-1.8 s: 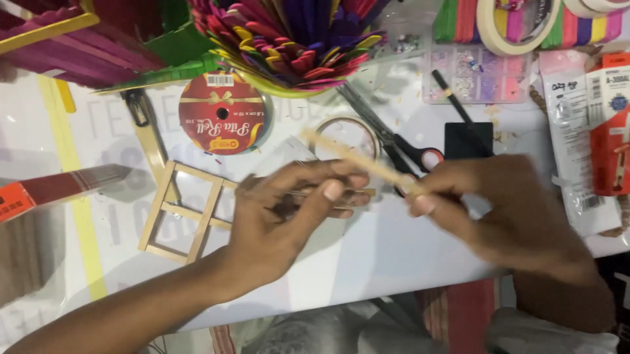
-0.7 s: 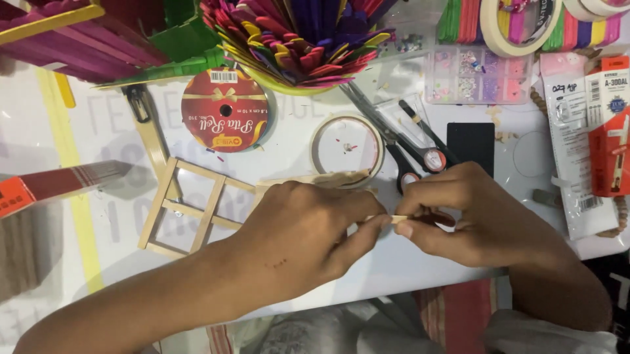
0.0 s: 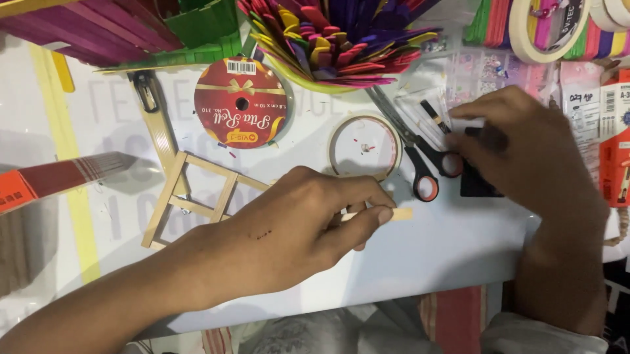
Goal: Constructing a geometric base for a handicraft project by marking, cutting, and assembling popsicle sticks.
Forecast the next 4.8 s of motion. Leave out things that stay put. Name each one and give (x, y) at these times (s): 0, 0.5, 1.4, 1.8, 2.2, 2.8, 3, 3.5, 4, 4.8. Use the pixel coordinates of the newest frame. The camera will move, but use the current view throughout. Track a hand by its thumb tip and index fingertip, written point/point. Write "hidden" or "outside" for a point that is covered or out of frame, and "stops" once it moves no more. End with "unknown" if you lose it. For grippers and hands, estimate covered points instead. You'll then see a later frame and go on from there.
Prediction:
black scissors with red-lined handles: (411, 141) (411, 141) (411, 141) (412, 142) (455, 154) (421, 207) (406, 205) (391, 217) (388, 216) (386, 216)
plain wooden popsicle stick: (362, 215) (355, 207) (350, 204) (364, 219) (370, 221) (350, 199) (347, 199) (356, 201) stops
clear plastic ruler: (437, 118) (446, 118) (513, 123) hidden hidden hidden hidden (482, 134) stops
left hand: (380, 215)/(383, 225) (366, 209)/(373, 215) (350, 210)/(359, 217) (369, 216)/(376, 248) (378, 221)/(376, 242) (362, 203)/(364, 209) (360, 202)/(367, 206) (366, 199)/(379, 225) (364, 201)/(369, 218) (366, 201)/(369, 219)
right hand: (448, 143)/(451, 119) (451, 144)/(453, 118) (508, 134)/(521, 105) (430, 185)/(427, 156) (482, 194)/(482, 151) (420, 269)/(427, 186) (415, 280)/(408, 198) (419, 296)/(392, 222) (410, 293)/(388, 228) (401, 294)/(385, 231)

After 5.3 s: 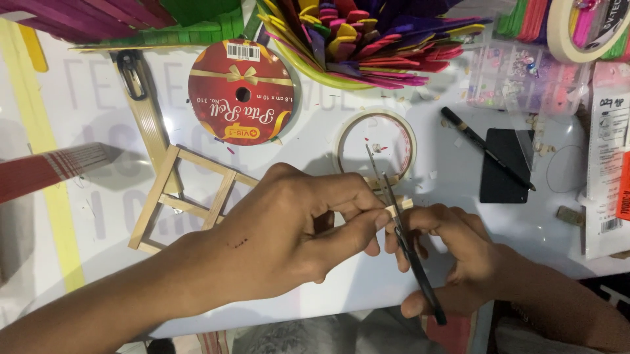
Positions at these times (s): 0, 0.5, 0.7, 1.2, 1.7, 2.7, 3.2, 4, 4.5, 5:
black scissors with red-lined handles: (401, 230) (403, 233) (404, 232) (402, 232) (401, 230) (490, 158) (450, 137) (457, 138) stops
plain wooden popsicle stick: (374, 215) (373, 218) (374, 213) (373, 214) (374, 215) (344, 187) (347, 153) (345, 176) (368, 201) (356, 186)
plain wooden popsicle stick: hidden hidden hidden hidden hidden (353, 198) (353, 198) (353, 198) (376, 198) (378, 199)
plain wooden popsicle stick: (357, 190) (357, 190) (357, 190) (357, 190) (357, 190) (357, 190) (357, 190) (394, 171) (346, 174) (346, 174)
left hand: (382, 221)/(377, 238) (376, 223)/(385, 239) (385, 217)/(386, 237) (385, 216)/(385, 235) (385, 217)/(388, 236) (330, 169)/(327, 160) (322, 197)/(288, 201) (354, 203)/(347, 209) (390, 216)/(389, 207) (381, 210)/(385, 198)
right hand: (409, 315)/(394, 240) (409, 317)/(401, 248) (405, 312)/(428, 175) (402, 309)/(420, 189) (397, 308)/(421, 197) (499, 207)/(507, 147) (483, 165)/(476, 136) (445, 178)/(428, 165) (408, 209)/(402, 201) (394, 217)/(391, 203)

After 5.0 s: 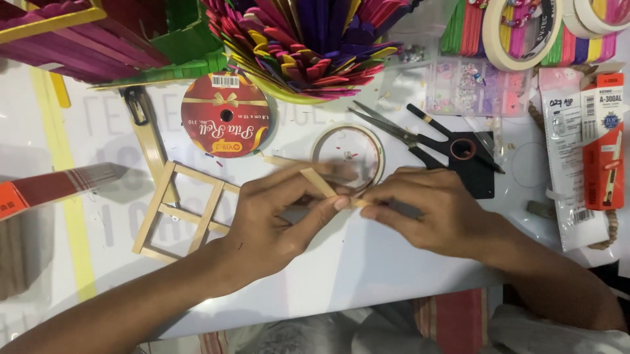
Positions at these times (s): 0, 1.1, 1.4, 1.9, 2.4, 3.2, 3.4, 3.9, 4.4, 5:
plain wooden popsicle stick: (320, 184) (344, 186) (345, 187) (339, 179) (354, 198) (356, 223) (355, 227) (364, 223) (388, 239) (370, 222)
plain wooden popsicle stick: (356, 203) (358, 182) (359, 182) (363, 182) (358, 197) (360, 222) (360, 226) (367, 222) (390, 240) (373, 223)
left hand: (342, 202)/(346, 192) (357, 207)/(354, 183) (358, 208)/(353, 191) (343, 190)/(350, 183) (349, 210)/(366, 176) (345, 221)/(346, 185) (344, 217)/(347, 183) (330, 195)/(328, 170) (371, 260)/(384, 240) (362, 231)/(369, 228)
right hand: (364, 213)/(362, 202) (358, 220)/(343, 222) (358, 222)/(343, 221) (369, 217)/(344, 221) (373, 229)/(360, 237) (371, 246)/(360, 262) (366, 247)/(351, 258) (381, 247)/(389, 243) (402, 223)/(396, 218) (391, 196)/(379, 198)

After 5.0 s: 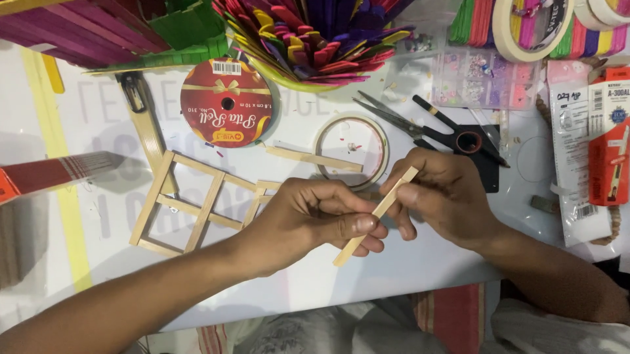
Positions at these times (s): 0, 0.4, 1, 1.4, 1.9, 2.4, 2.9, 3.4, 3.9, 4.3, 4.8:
plain wooden popsicle stick: (376, 216) (376, 212) (410, 189) (403, 231) (390, 212) (352, 159) (343, 144) (322, 164) (313, 175) (319, 163) (340, 163)
plain wooden popsicle stick: (377, 217) (377, 213) (411, 190) (404, 232) (391, 213) (353, 160) (344, 145) (323, 164) (314, 175) (320, 163) (341, 164)
left hand: (369, 225)/(375, 223) (370, 221)/(372, 217) (368, 262)/(386, 230) (370, 291)/(373, 235) (373, 224)/(384, 233) (354, 157)/(351, 189) (343, 140)/(361, 156) (321, 145)/(329, 157) (304, 139)/(318, 158) (311, 148)/(328, 174) (342, 157)/(360, 186)
right hand: (398, 190)/(385, 192) (397, 174)/(384, 188) (434, 153)/(413, 172) (422, 209)/(404, 210) (388, 215)/(376, 210) (484, 147)/(483, 109) (382, 184)/(392, 102) (321, 234)/(337, 209) (322, 220)/(329, 218) (323, 225)/(318, 224) (450, 171)/(444, 144)

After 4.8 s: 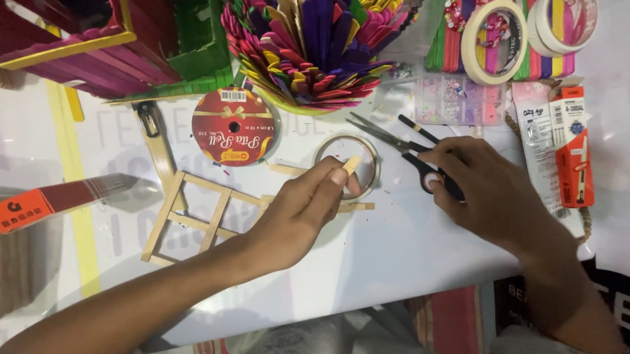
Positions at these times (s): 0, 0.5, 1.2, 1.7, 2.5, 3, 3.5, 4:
black scissors with red-lined handles: (406, 148) (439, 173) (398, 227) (394, 224) (389, 221) (385, 221) stops
plain wooden popsicle stick: (337, 179) (344, 195) (355, 204) (354, 203) (355, 206) (353, 203) (352, 203) (355, 213)
plain wooden popsicle stick: (338, 180) (345, 196) (356, 205) (355, 204) (356, 207) (354, 204) (353, 204) (356, 213)
left hand: (339, 173)/(356, 199) (349, 189)/(363, 208) (359, 202)/(367, 219) (360, 202)/(369, 230) (351, 207)/(365, 226) (355, 204)/(363, 225) (356, 204)/(362, 224) (349, 216)/(363, 229)
right hand: (434, 183)/(427, 159) (470, 209)/(455, 164) (410, 288)/(387, 228) (407, 278)/(382, 241) (398, 276)/(375, 229) (389, 276)/(376, 241) (381, 274)/(371, 226) (387, 280)/(370, 213)

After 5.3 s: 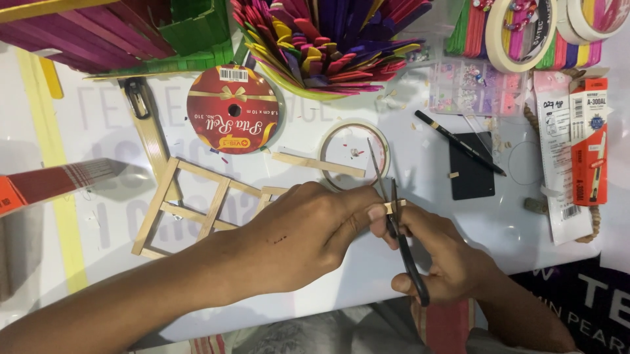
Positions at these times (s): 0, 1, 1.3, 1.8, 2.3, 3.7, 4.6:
black scissors with red-lined handles: (397, 225) (455, 200) (457, 173) (442, 165) (449, 165) stops
plain wooden popsicle stick: (368, 211) (360, 192) (353, 175) (330, 166) (308, 123) (343, 187) (352, 195)
plain wooden popsicle stick: (369, 212) (361, 193) (354, 176) (331, 167) (309, 124) (345, 187) (353, 195)
plain wooden popsicle stick: (319, 164) (319, 164) (319, 165) (320, 167) (321, 169) (353, 190) (360, 198)
left hand: (377, 213)/(383, 230) (371, 191)/(381, 209) (358, 182)/(383, 162) (330, 169)/(330, 167) (299, 109)/(331, 147) (335, 180)/(379, 151) (342, 181)/(350, 130)
right hand: (398, 285)/(375, 211) (424, 251)/(433, 170) (450, 221)/(462, 154) (447, 217)/(457, 155) (333, 175)/(337, 160) (353, 218)/(344, 214) (363, 219)/(362, 217)

